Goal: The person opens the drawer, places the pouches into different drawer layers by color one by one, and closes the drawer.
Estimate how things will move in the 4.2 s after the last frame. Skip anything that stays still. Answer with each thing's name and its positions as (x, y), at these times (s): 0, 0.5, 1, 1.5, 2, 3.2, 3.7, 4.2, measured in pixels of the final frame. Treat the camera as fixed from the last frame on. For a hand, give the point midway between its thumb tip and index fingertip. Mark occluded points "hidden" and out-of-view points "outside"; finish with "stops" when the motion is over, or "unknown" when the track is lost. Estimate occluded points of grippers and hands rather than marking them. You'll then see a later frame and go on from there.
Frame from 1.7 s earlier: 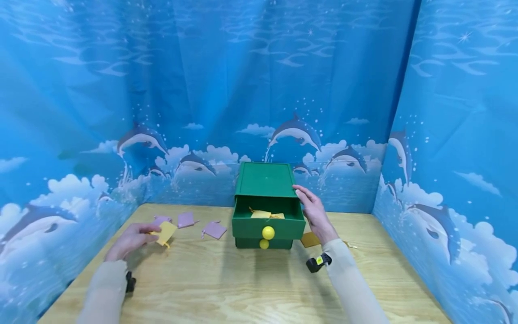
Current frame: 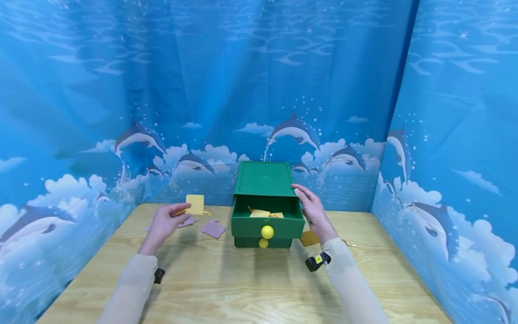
yellow drawstring pouch: (195, 204) (203, 200) (207, 194) (215, 192) (219, 191) (248, 204) (254, 206) (255, 204)
left hand: (189, 209) (198, 205) (203, 200) (209, 198) (211, 194) (238, 199) (248, 200) (250, 203)

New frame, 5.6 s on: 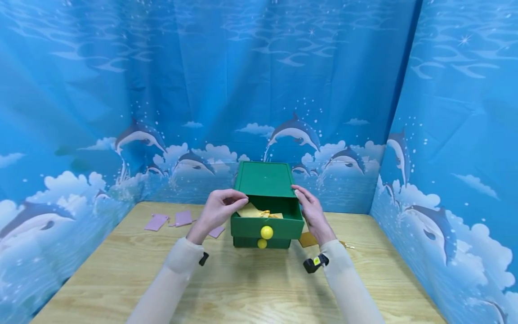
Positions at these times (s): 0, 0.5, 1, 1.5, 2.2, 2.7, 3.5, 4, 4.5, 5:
green drawer with yellow knob: (267, 227) (267, 227) (267, 227) (267, 227) (268, 227) (267, 221) (267, 216) (267, 213) (266, 210) (266, 206)
left hand: (246, 200) (252, 207) (265, 227) (269, 233) (271, 235) (270, 226) (269, 221) (269, 217) (268, 213) (268, 209)

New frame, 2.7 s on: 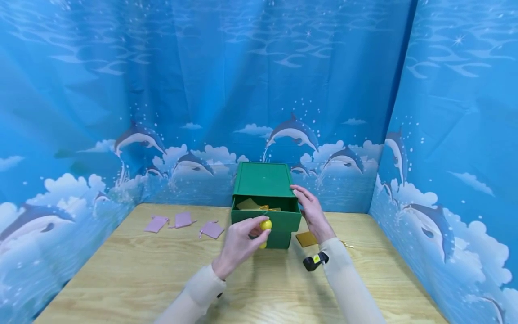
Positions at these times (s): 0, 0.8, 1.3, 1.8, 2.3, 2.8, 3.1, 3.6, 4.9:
green drawer with yellow knob: (266, 221) (266, 216) (266, 213) (265, 210) stops
left hand: (269, 226) (268, 221) (268, 217) (267, 212) (267, 208) (266, 209) (262, 215) (263, 226) (266, 238)

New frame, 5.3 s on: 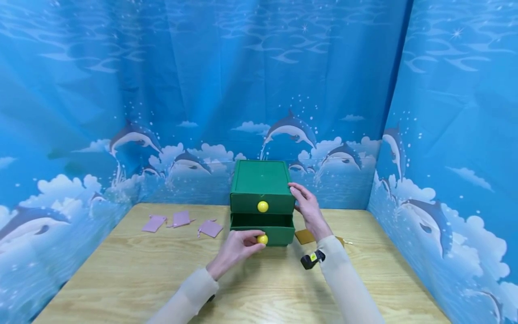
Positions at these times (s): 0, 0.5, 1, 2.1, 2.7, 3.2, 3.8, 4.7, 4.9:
green drawer with yellow knob: (262, 236) (262, 238) (262, 241) (262, 246) stops
left hand: (265, 242) (265, 246) (265, 250) (264, 255) (258, 252) (244, 239) (226, 222) (206, 213) (204, 215)

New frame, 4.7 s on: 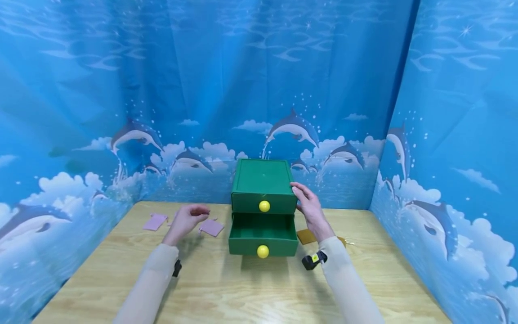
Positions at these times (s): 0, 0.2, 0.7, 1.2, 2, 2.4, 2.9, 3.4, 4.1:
left hand: (208, 212) (206, 214) (206, 220) (206, 227) (206, 235) (206, 236) (203, 231) (203, 225) (206, 215)

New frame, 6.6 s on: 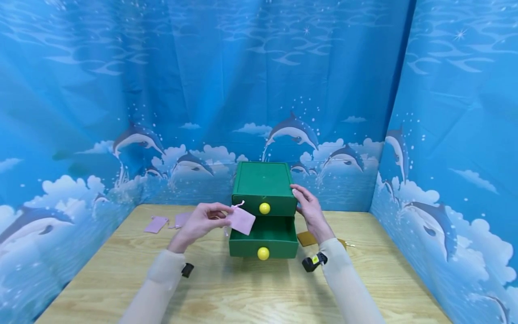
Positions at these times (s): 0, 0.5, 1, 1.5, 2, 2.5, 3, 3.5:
pink drawstring pouch: (242, 221) (248, 224) (255, 227) (260, 229) (268, 231) (272, 232) (273, 235) (277, 238)
left hand: (231, 217) (238, 219) (247, 222) (254, 224) (262, 227) (265, 229) stops

